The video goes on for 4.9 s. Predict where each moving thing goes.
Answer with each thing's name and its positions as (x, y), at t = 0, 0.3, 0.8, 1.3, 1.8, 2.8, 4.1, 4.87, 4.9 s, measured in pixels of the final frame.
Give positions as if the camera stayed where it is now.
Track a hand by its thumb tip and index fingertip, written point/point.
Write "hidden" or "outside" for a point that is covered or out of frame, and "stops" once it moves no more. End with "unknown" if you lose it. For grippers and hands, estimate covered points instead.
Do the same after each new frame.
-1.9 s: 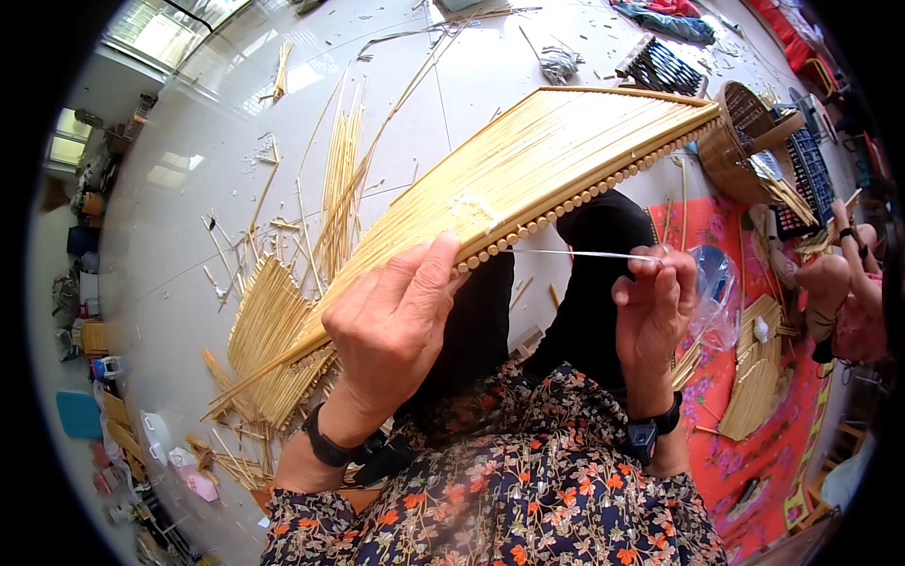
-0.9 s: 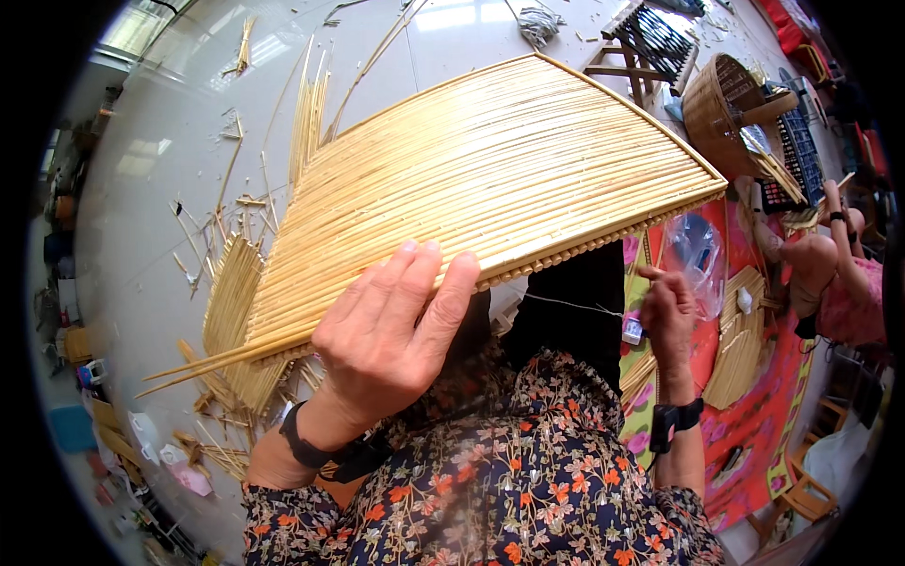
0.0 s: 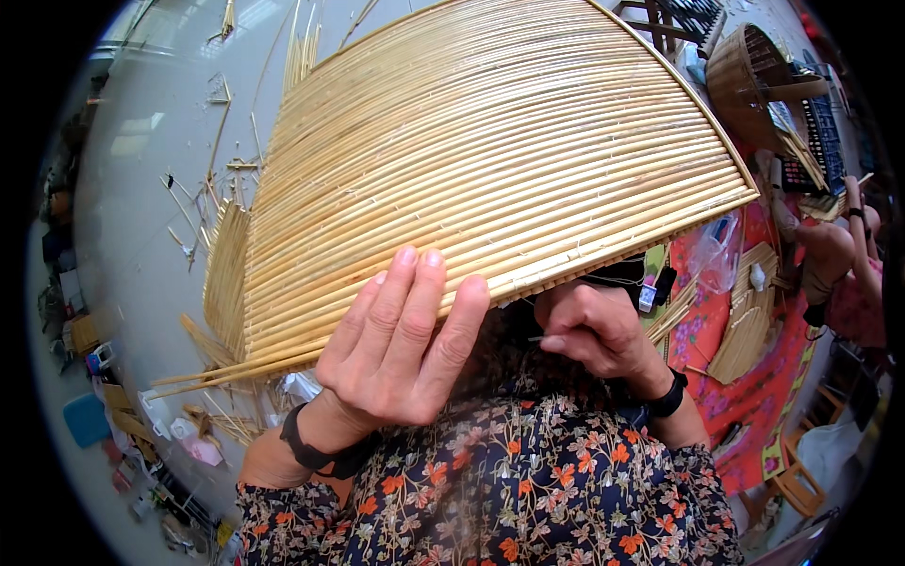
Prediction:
woven straw stalk panel: (474, 163) (476, 162) (478, 168) (437, 188) (424, 182) (439, 151) (483, 154) (561, 100) (561, 91)
needle with white thread: (536, 340) hidden hidden hidden hidden hidden (566, 261) (600, 227) (586, 213)
left hand: (449, 311)/(468, 275) (447, 314)/(471, 276) (453, 316)/(473, 279) (424, 340)/(407, 291) (379, 326)/(381, 301) (420, 329)/(433, 296) (400, 287)/(415, 250) (355, 174)/(380, 105) (353, 166)/(378, 94)
right hand: (532, 348)/(549, 336) (557, 339)/(554, 325) (560, 297)/(532, 275) (517, 275)/(530, 286) (510, 273)/(540, 292) (522, 267)/(538, 278) (606, 265)/(582, 232) (640, 276)/(611, 252) (621, 260)/(586, 233)

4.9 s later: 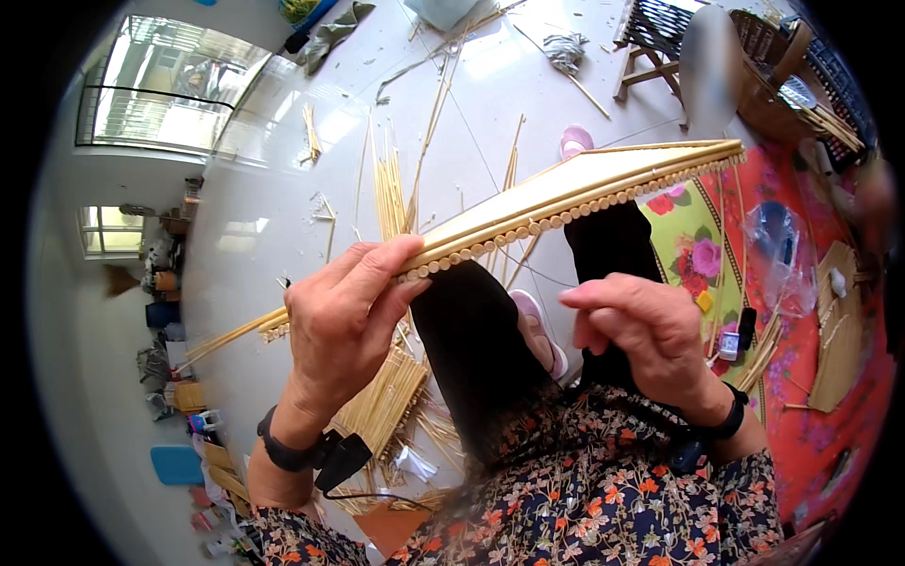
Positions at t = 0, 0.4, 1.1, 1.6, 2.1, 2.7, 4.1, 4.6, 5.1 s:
woven straw stalk panel: (530, 201) (497, 200) (511, 198) (510, 205) (505, 208) (506, 209) (552, 219) (528, 291) (527, 320)
needle with white thread: (560, 284) (527, 257) (513, 243) (506, 248) (500, 245) (497, 245) (528, 301) (569, 409) hidden
left hand: (413, 281)/(415, 239) (387, 266)/(386, 223) (395, 279)/(387, 235) (403, 290)/(395, 246) (403, 292)/(399, 247) (409, 296)/(398, 249) (436, 346)/(425, 299) (462, 405)/(465, 377) (480, 430)/(488, 411)
right hand: (595, 312)/(566, 299) (557, 245)/(541, 206) (519, 252)/(531, 245) (523, 268)/(527, 254) (527, 267)/(522, 250) (528, 267)/(523, 250) (558, 306)/(542, 301) (571, 393)/(558, 384) (572, 424)/(557, 438)

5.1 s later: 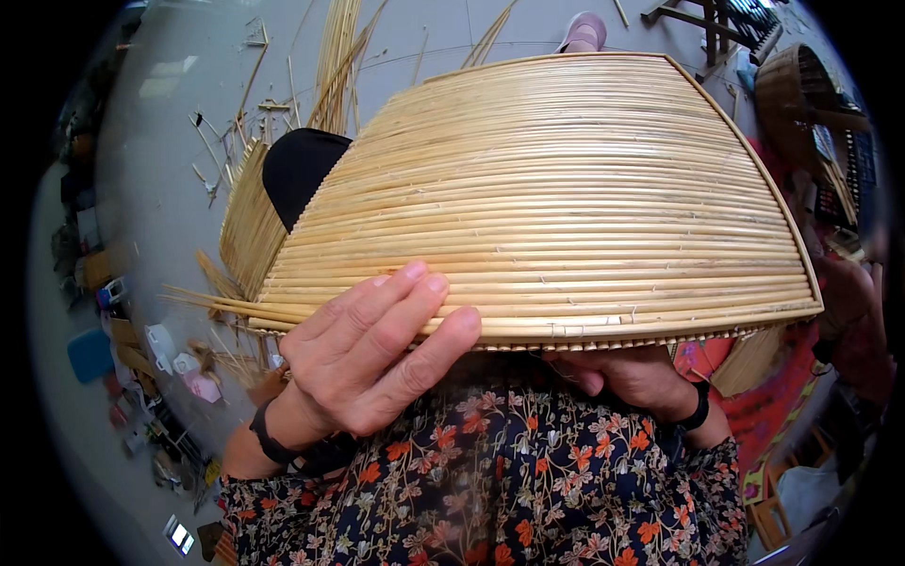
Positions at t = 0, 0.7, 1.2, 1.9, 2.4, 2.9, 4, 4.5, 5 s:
woven straw stalk panel: (537, 195) (534, 203) (534, 199) (535, 198) (545, 194) (585, 154) (606, 166) (604, 164) (612, 163)
needle with white thread: hidden hidden hidden (547, 362) (547, 352) (605, 291) (634, 279) (630, 280) (638, 279)
left hand: (436, 332)/(460, 312) (446, 340)/(475, 319) (444, 344)/(474, 325) (454, 338)/(482, 309) (467, 328)/(491, 299) (551, 284)/(595, 240) (570, 262)/(618, 226) stops
right hand: (550, 342)/(522, 352) (569, 337)/(533, 375) (561, 327)/(541, 380) (592, 339)/(553, 363) (582, 325)/(546, 340) (660, 270)/(640, 250) (684, 230)/(666, 252) (680, 230)/(661, 255) (670, 245)/(656, 252)

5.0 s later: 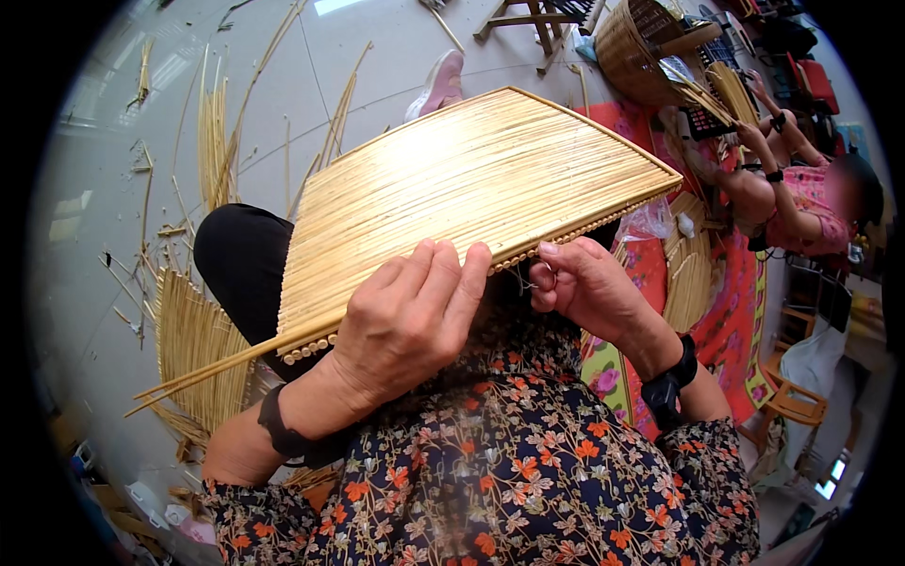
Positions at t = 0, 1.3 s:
left hand: (453, 286)/(478, 241) (438, 296)/(460, 252)
right hand: (542, 238)/(533, 249) (562, 215)/(511, 230)

